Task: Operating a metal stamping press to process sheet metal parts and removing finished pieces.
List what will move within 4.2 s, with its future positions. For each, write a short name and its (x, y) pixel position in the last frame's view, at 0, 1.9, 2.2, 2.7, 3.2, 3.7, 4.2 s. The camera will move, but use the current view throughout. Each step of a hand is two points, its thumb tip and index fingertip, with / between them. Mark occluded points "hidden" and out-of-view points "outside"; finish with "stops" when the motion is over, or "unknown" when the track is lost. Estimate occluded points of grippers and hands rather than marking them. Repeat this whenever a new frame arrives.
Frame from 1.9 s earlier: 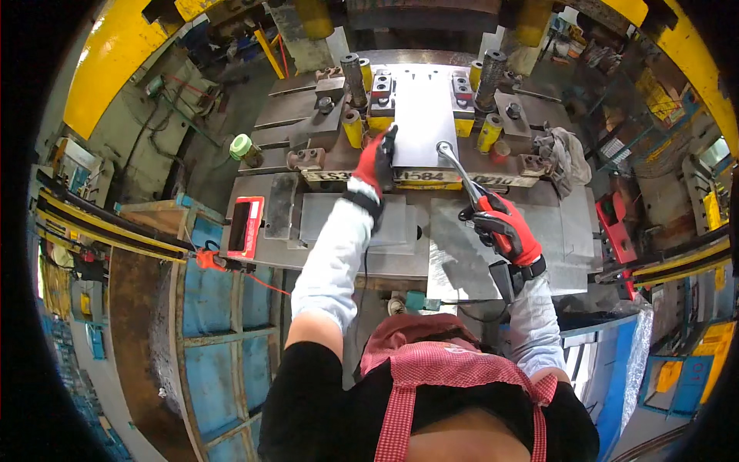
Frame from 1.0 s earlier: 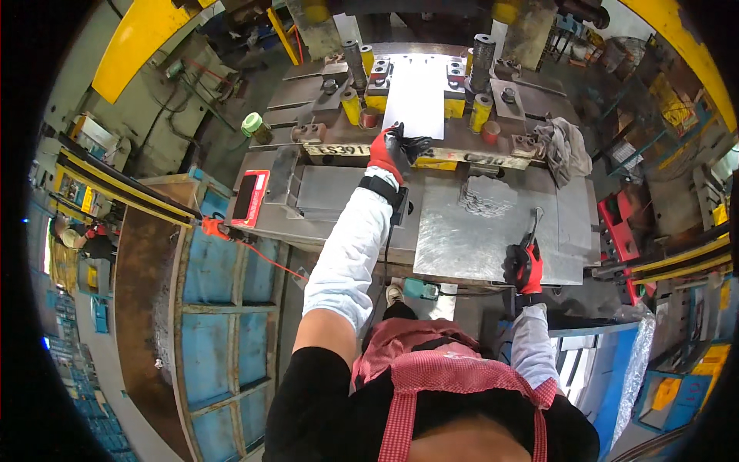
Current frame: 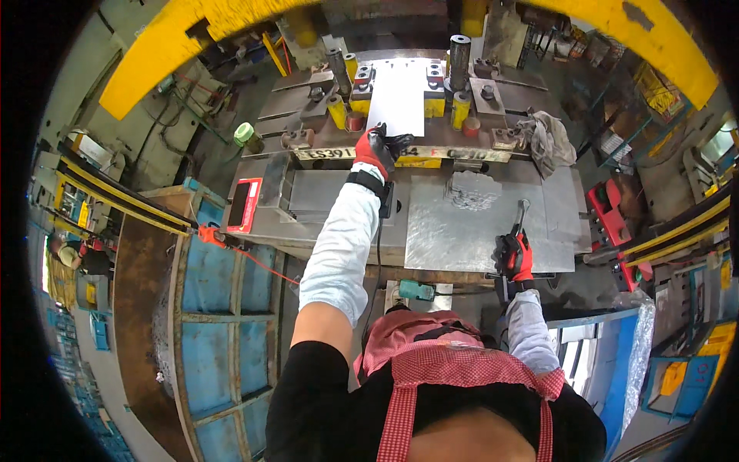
metal pickup tool with red handle: (517, 228) (478, 148) (495, 212) (517, 231) (513, 224) (527, 228) (529, 226)
rectangular metal sheet: (398, 100) (389, 109) (397, 89) stops
left hand: (380, 122)/(390, 119) (383, 133)/(399, 136) (389, 118)/(404, 119) (380, 103)/(397, 103) (379, 109)/(399, 111) (354, 237)/(341, 223) (353, 250)/(347, 232)
right hand: (511, 236)/(511, 238) (477, 183)/(481, 163) (492, 234)/(493, 228) (514, 250)/(511, 253) (511, 241)/(506, 246) (521, 240)/(519, 243) (521, 239)/(518, 241)

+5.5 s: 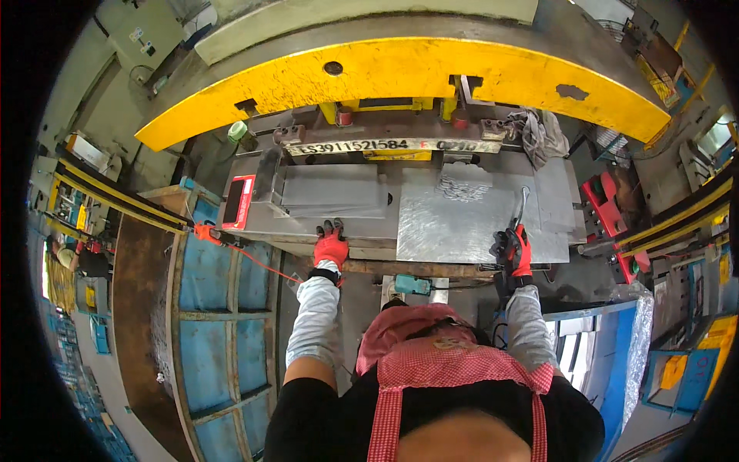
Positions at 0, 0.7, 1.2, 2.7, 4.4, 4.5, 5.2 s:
metal pickup tool with red handle: (520, 218) (518, 203) (419, 83) (426, 205) (512, 218) stops
rectangular metal sheet: (384, 78) (384, 78) (384, 78) (380, 188) (386, 90) stops
left hand: (345, 241)/(339, 223) (347, 244)/(339, 226) (362, 210)/(357, 206) (345, 139)/(357, 135) (366, 121)/(386, 122) stops
right hand: (511, 231)/(512, 231) (510, 218)/(510, 211) (424, 86)/(420, 88) (451, 241)/(442, 208) (503, 232)/(505, 232) stops

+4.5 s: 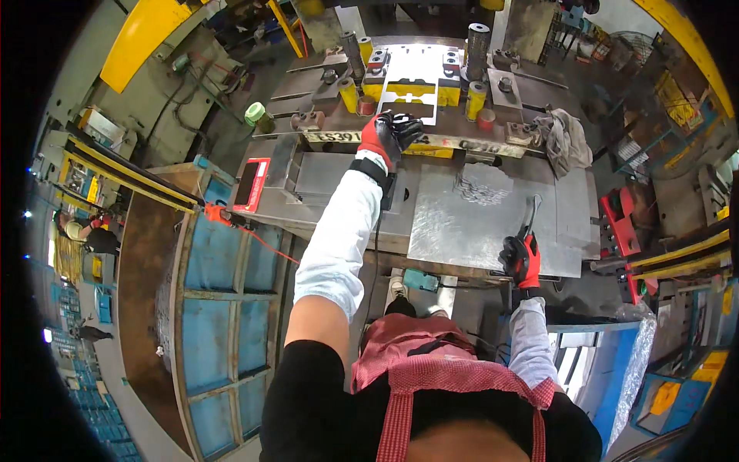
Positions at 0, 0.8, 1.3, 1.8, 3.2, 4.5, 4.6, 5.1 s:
metal pickup tool with red handle: (529, 226) (526, 227) (528, 225) (529, 227) (520, 237) (405, 182) (399, 183) (409, 201)
rectangular metal sheet: (411, 84) (409, 84) (410, 85) (410, 85) (365, 168) hidden hidden hidden
left hand: (387, 112)/(407, 115) (385, 111)/(407, 115) (385, 112)/(406, 114) (386, 112)/(407, 116) (342, 202)/(353, 202) (372, 242)/(383, 235) (365, 230)/(377, 227) (339, 212)/(348, 213)
right hand: (517, 238)/(519, 239) (521, 237)/(520, 239) (523, 235)/(518, 242) (520, 238)/(517, 237) (520, 235)/(515, 228) (411, 198)/(409, 191) (404, 194)/(404, 191) (424, 227)/(423, 206)

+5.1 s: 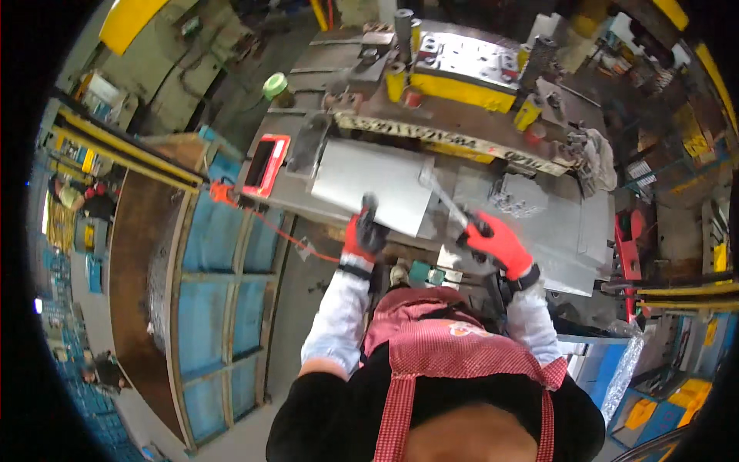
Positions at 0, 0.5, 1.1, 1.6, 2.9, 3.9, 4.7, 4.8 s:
metal pickup tool with red handle: (455, 210) (523, 212) (510, 168) (521, 171) (550, 240) (549, 238) (566, 184) (538, 131)
rectangular metal sheet: (373, 185) (477, 110) (472, 87) (468, 87) stops
left hand: (369, 206)/(378, 208) (443, 99)/(454, 106) (438, 100)/(448, 93) (447, 110)/(461, 115) (441, 104)/(453, 102) (439, 101)/(451, 99) (449, 107)/(461, 109) (443, 108)/(457, 111)
right hand: (469, 241)/(467, 216) (520, 257)/(521, 222) (515, 202)/(511, 178) (521, 205)/(518, 195) (544, 247)/(542, 249) (542, 247)/(542, 249) (557, 208)/(556, 196) (533, 159)/(531, 145)

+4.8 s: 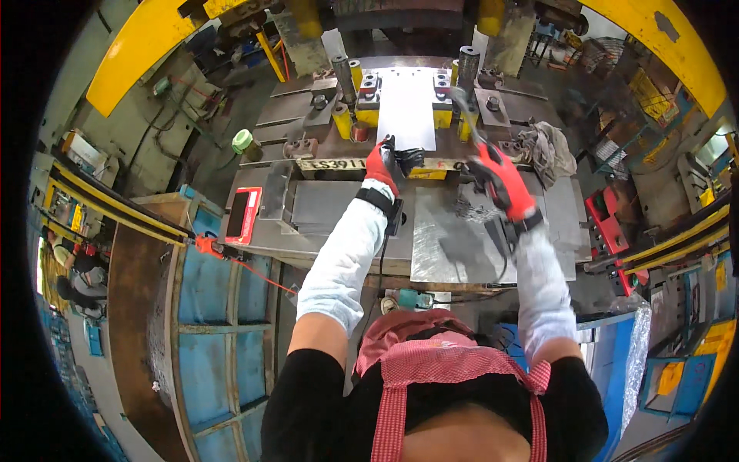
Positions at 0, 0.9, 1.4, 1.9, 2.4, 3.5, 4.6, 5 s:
metal pickup tool with red handle: (476, 135) (505, 226) (530, 232) (533, 240) (533, 249) (534, 240) stops
rectangular metal sheet: (406, 110) (412, 108) (411, 94) stops
left hand: (390, 135)/(404, 135) (391, 135)/(407, 138) (390, 109)/(406, 110) (366, 195)/(371, 191) (369, 254)/(363, 232) (366, 251)/(360, 234) stops
right hand: (476, 162)/(473, 149) (505, 246)/(507, 249) (523, 250)/(523, 252) (527, 252)/(524, 251) (529, 253)/(527, 242) (530, 249)/(525, 246) stops

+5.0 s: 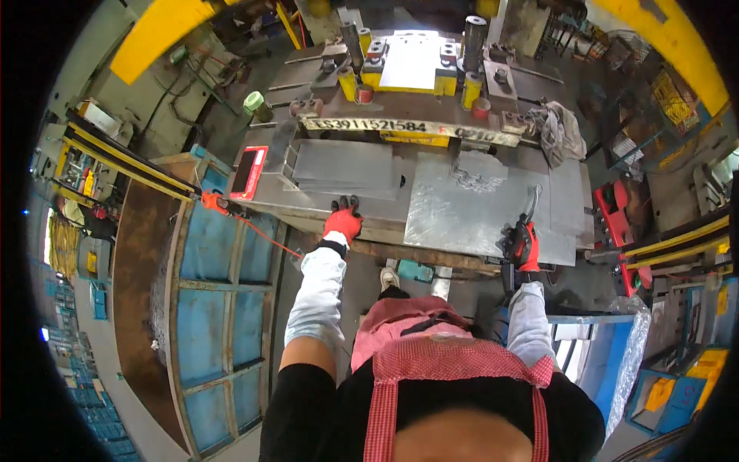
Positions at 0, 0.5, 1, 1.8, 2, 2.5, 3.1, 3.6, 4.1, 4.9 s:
metal pickup tool with red handle: (529, 215) (517, 158) (436, 59) (518, 195) (512, 177) (445, 169) (436, 79) (529, 211) (530, 217) (531, 217)
rectangular metal sheet: (410, 61) (410, 61) (410, 61) (388, 67) (385, 115) (399, 153) (406, 70) stops
left hand: (361, 218)/(356, 202) (364, 222)/(356, 199) (382, 161)/(384, 161) (369, 112)/(373, 107) (325, 123)/(330, 117) (348, 108)/(365, 103) (392, 102)/(414, 103) (388, 100)/(409, 103) stops
right hand: (525, 223)/(519, 224) (505, 184)/(512, 165) (439, 70)/(435, 72) (508, 227)/(517, 206) (500, 222)/(514, 186) (459, 200)/(454, 171) (443, 93)/(440, 90) (518, 225)/(522, 217) (521, 228)/(522, 229) (521, 227)/(523, 229)

